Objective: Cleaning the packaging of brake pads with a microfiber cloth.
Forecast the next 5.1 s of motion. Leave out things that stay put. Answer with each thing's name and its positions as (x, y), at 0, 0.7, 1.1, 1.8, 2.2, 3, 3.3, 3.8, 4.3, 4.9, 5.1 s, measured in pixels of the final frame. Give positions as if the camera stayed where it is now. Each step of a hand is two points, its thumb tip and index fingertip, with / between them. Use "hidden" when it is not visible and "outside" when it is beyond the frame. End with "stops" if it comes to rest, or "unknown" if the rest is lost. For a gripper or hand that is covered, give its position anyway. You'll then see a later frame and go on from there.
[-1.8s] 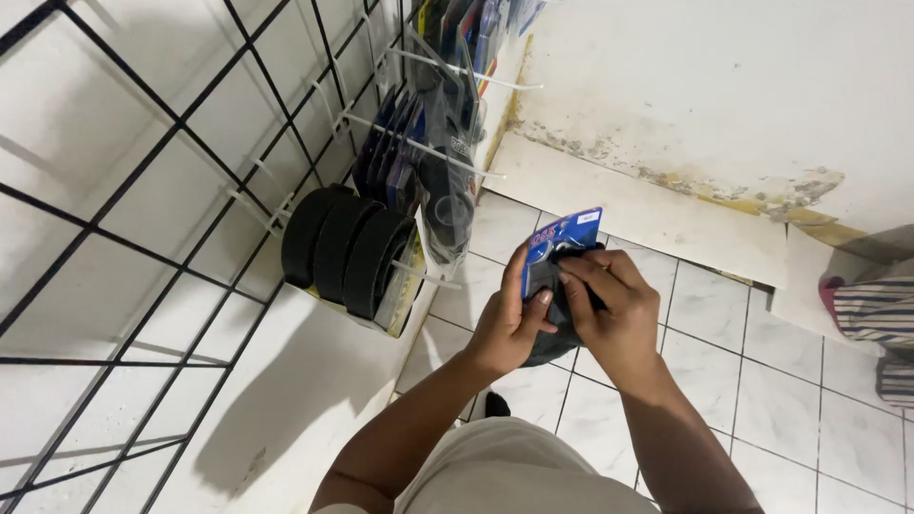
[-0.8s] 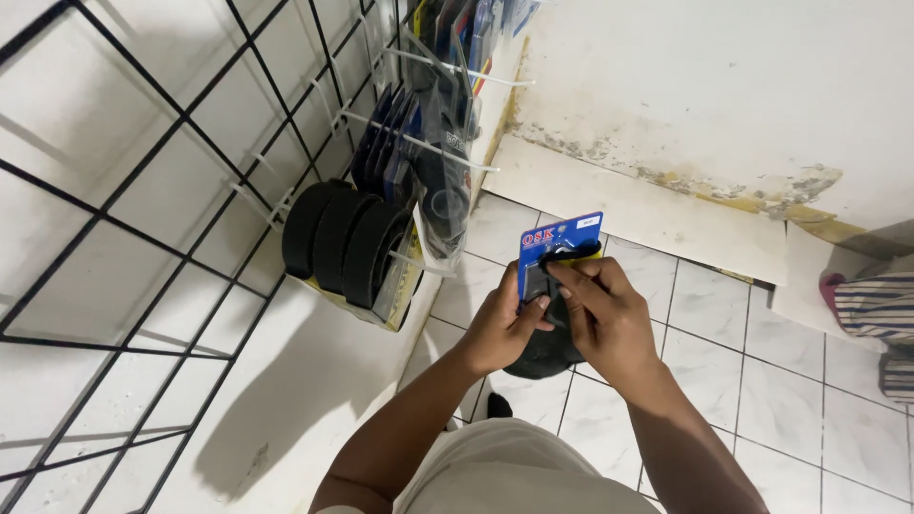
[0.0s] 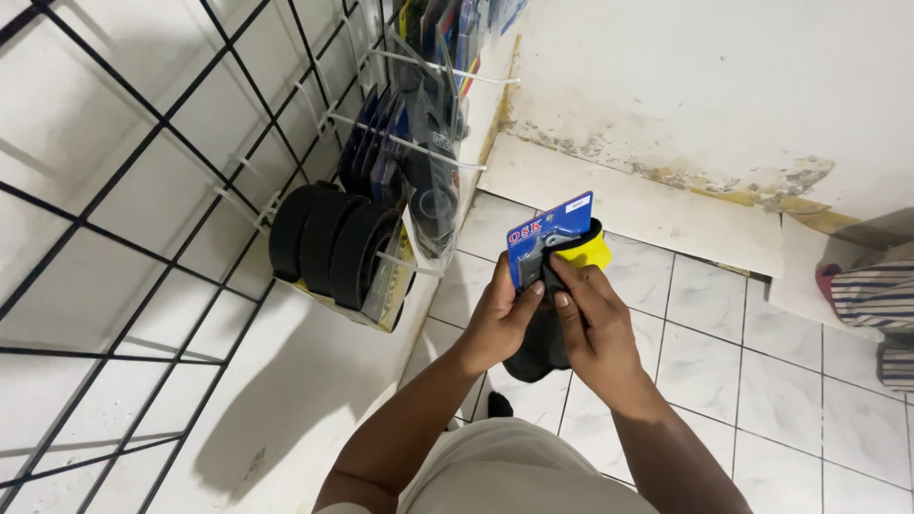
blue brake pad package: (548, 241) (536, 227) (536, 230) (539, 228) (531, 226) (517, 230) (520, 231) (511, 238) (511, 244) (523, 244) (526, 236)
yellow and dark gray microfiber cloth: (554, 307) (559, 281) (578, 269) (555, 294) (564, 278) (560, 276) (564, 276) (563, 269) (567, 273) (553, 302) (553, 296)
left hand: (540, 288)/(545, 251) (524, 268)/(517, 228) (530, 272)/(523, 227) (530, 279)/(521, 228) (521, 273)/(514, 229) (516, 270)/(501, 231) (521, 273)/(505, 231) (529, 275)/(502, 239) (528, 280)/(503, 252) (550, 280)/(520, 250) (545, 273)/(521, 243)
right hand: (563, 296)/(550, 259) (561, 307)/(547, 274) (564, 305)/(548, 269) (559, 300)/(545, 259) (558, 305)/(542, 271) (559, 311)/(527, 297) (569, 308)/(534, 295) (561, 310)/(536, 280) (558, 308)/(549, 287) (561, 278)/(572, 248) (555, 280)/(576, 243)

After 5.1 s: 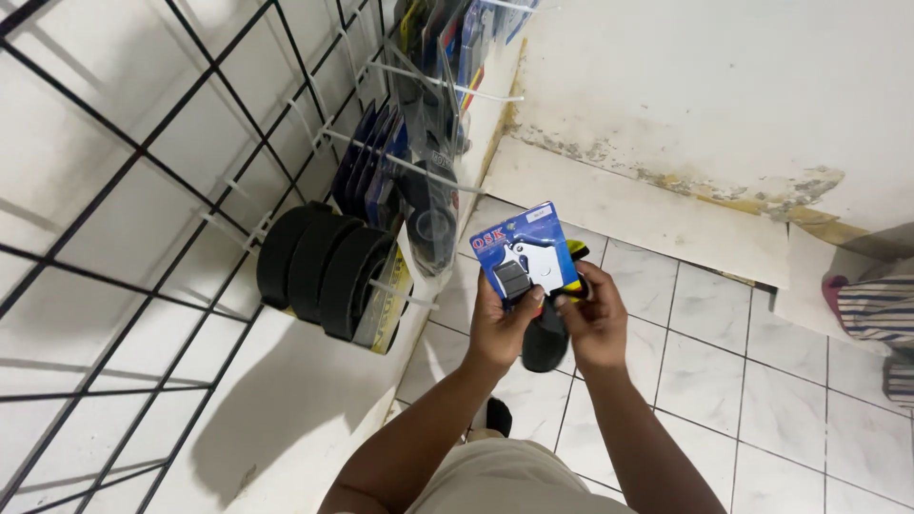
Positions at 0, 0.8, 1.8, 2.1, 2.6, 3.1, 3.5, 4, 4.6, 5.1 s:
blue brake pad package: (526, 257) (523, 252) (536, 260) (539, 263) (545, 256) (567, 288) (551, 276) (546, 262) (532, 267) (535, 268)
yellow and dark gray microfiber cloth: (553, 317) (544, 307) (550, 310) (549, 312) (541, 324) (546, 339) (542, 338) (548, 322) (557, 319) (564, 315)
left hand: (545, 296)/(520, 264) (539, 288)/(521, 262) (526, 308)/(506, 264) (531, 308)/(514, 260) (528, 297)/(522, 257) (551, 321)/(546, 278) (535, 307)/(538, 272) (530, 290)/(532, 263) (512, 285)/(523, 261) (514, 293)/(535, 260)
right hand: (556, 300)/(578, 263) (532, 323)/(540, 303) (545, 312)/(554, 294) (555, 306)/(557, 303) (542, 317)/(554, 302) (518, 336)/(532, 314) (540, 310)/(552, 288) (539, 318)/(553, 301) (562, 299)/(558, 299) (568, 303)/(559, 307)

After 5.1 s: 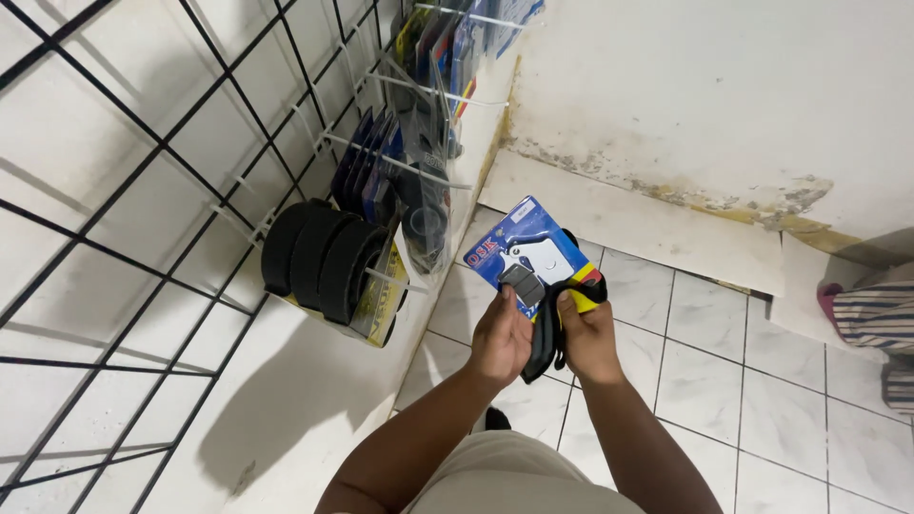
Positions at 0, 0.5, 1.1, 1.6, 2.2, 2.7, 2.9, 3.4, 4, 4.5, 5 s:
blue brake pad package: (530, 258) (532, 259) (538, 247) (546, 240) (545, 230) (539, 230) (530, 230) (543, 236) (539, 238) (538, 236) (545, 228)
yellow and dark gray microfiber cloth: (560, 307) (559, 311) (552, 306) (569, 297) (567, 289) (558, 290) (557, 289) (561, 292) (566, 293) (566, 291) (571, 284)
left hand: (510, 281)/(530, 252) (510, 278)/(533, 253) (515, 279)/(519, 253) (533, 282)/(531, 258) (519, 276)/(530, 252) (523, 251)/(539, 251) (508, 253)/(524, 240) (519, 270)/(529, 248) (520, 269)/(527, 247) (519, 266)/(526, 243) (527, 256)/(537, 240)
right hand: (563, 295)/(555, 299) (562, 299)/(553, 297) (550, 297)/(556, 293) (556, 282)/(568, 270) (529, 290)/(589, 243) (528, 293)/(548, 264) (534, 298)/(546, 270) (537, 291)/(563, 267) (537, 299)/(560, 268) (538, 295)/(559, 266) (539, 287)/(564, 254)

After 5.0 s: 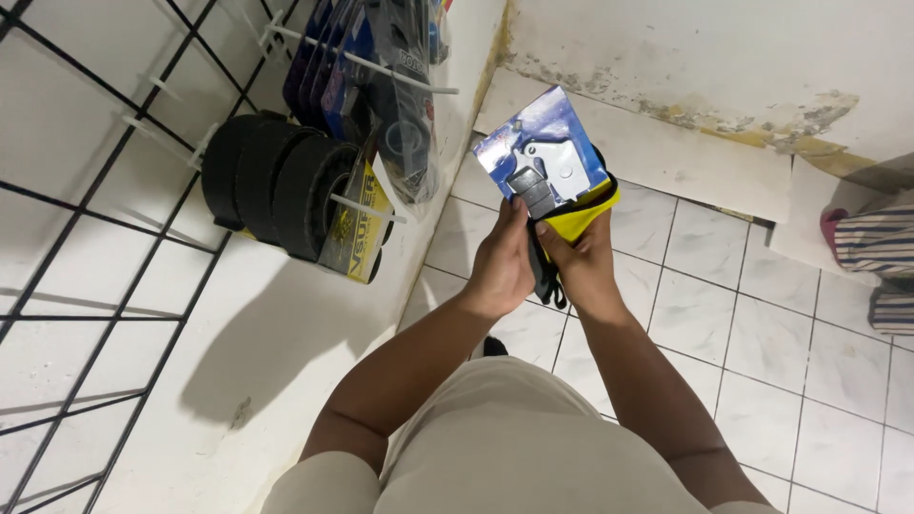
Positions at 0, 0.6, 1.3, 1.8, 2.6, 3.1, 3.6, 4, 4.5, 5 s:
blue brake pad package: (543, 158) (541, 159) (540, 157) (542, 164) (542, 167) (540, 165) (538, 169) (548, 178) (549, 185) (550, 194)
yellow and dark gray microfiber cloth: (570, 224) (569, 225) (568, 223) (569, 229) (579, 224) (576, 225) (571, 231) (561, 252) (553, 264) (573, 253)
left hand: (520, 192)/(533, 173) (516, 192)/(529, 168) (516, 194)/(527, 166) (516, 198)/(526, 169) (518, 199)/(532, 167) (518, 204)/(531, 170) (514, 197)/(528, 163) (518, 197)/(519, 168) (526, 225)/(486, 149) (529, 236)/(490, 159)
right hand: (534, 228)/(564, 190) (536, 229)/(563, 190) (535, 227)/(562, 190) (529, 230)/(555, 201) (555, 214)/(554, 205) (534, 228)/(564, 200) (560, 216)/(567, 215) (573, 220)/(581, 224) (559, 241)/(569, 239) (573, 213)/(582, 209)

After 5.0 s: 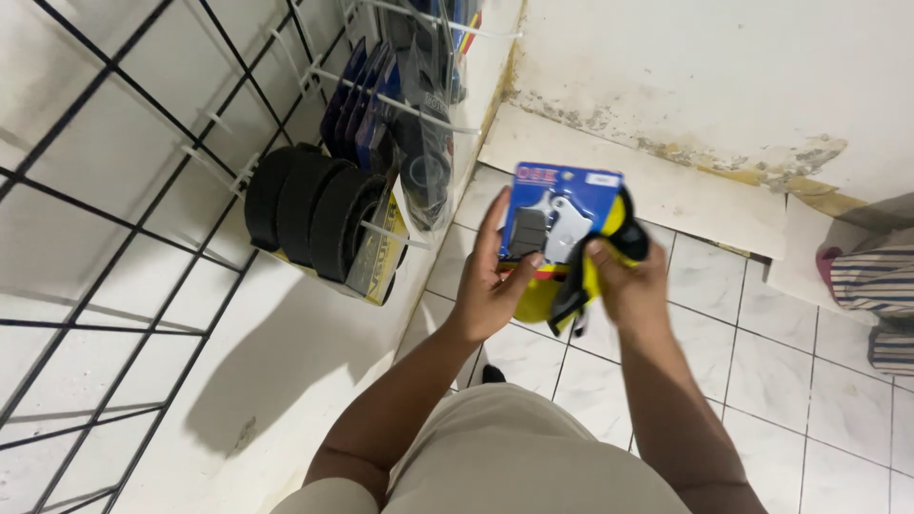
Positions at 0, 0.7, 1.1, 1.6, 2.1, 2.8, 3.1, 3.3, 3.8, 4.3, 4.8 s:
blue brake pad package: (558, 218) (553, 216) (551, 238) (553, 232) (553, 236) (553, 228) (548, 225) (545, 223) (540, 228) (540, 232) (565, 244)
yellow and dark gray microfiber cloth: (578, 274) (571, 273) (576, 284) (565, 290) (567, 289) (564, 286) (561, 294) (564, 292) (586, 278) (570, 288) (581, 282)
left hand: (539, 258)/(503, 186) (535, 268)/(486, 213) (540, 274)/(483, 209) (541, 264)/(482, 194) (538, 265)/(487, 189) (544, 259)/(517, 215) (546, 265)/(511, 217) (541, 261)/(507, 213) (536, 264)/(505, 216) (543, 277)/(507, 222) (562, 282)/(538, 240)
right hand: (578, 237)/(586, 233) (588, 239)/(590, 236) (592, 250)/(607, 243) (587, 245)/(601, 240) (574, 260)/(589, 253) (572, 268)/(579, 264) (569, 273)/(574, 268) (588, 268)/(580, 266) (573, 296)/(592, 266) (569, 272)/(580, 268) (572, 271)/(588, 249)

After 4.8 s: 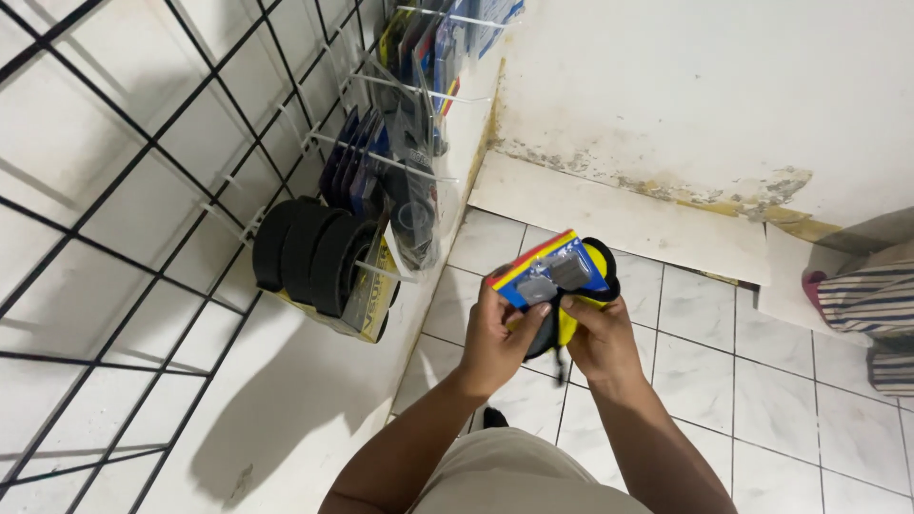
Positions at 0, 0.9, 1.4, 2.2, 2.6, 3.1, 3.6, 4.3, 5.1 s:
blue brake pad package: (550, 273) (543, 280) (546, 286) (530, 250) (534, 238) (534, 234) (547, 250) (536, 258) (531, 252)
yellow and dark gray microfiber cloth: (567, 307) (565, 306) (564, 302) (545, 309) (546, 301) (541, 304) (542, 313) (536, 324) (541, 318)
left hand: (549, 308)/(525, 270) (538, 315)/(518, 285) (537, 315)/(519, 295) (515, 292)/(482, 245) (525, 283)/(489, 227) (517, 269)/(475, 213) (524, 289)/(491, 233) (516, 293)/(480, 237) (519, 283)/(479, 230)
right hand: (558, 298)/(571, 277) (559, 302)/(572, 270) (557, 303)/(565, 275) (553, 279)/(562, 268) (559, 270)/(565, 265) (560, 270)/(562, 257) (553, 289)/(563, 266) (543, 295)/(554, 270) (534, 297)/(560, 272)

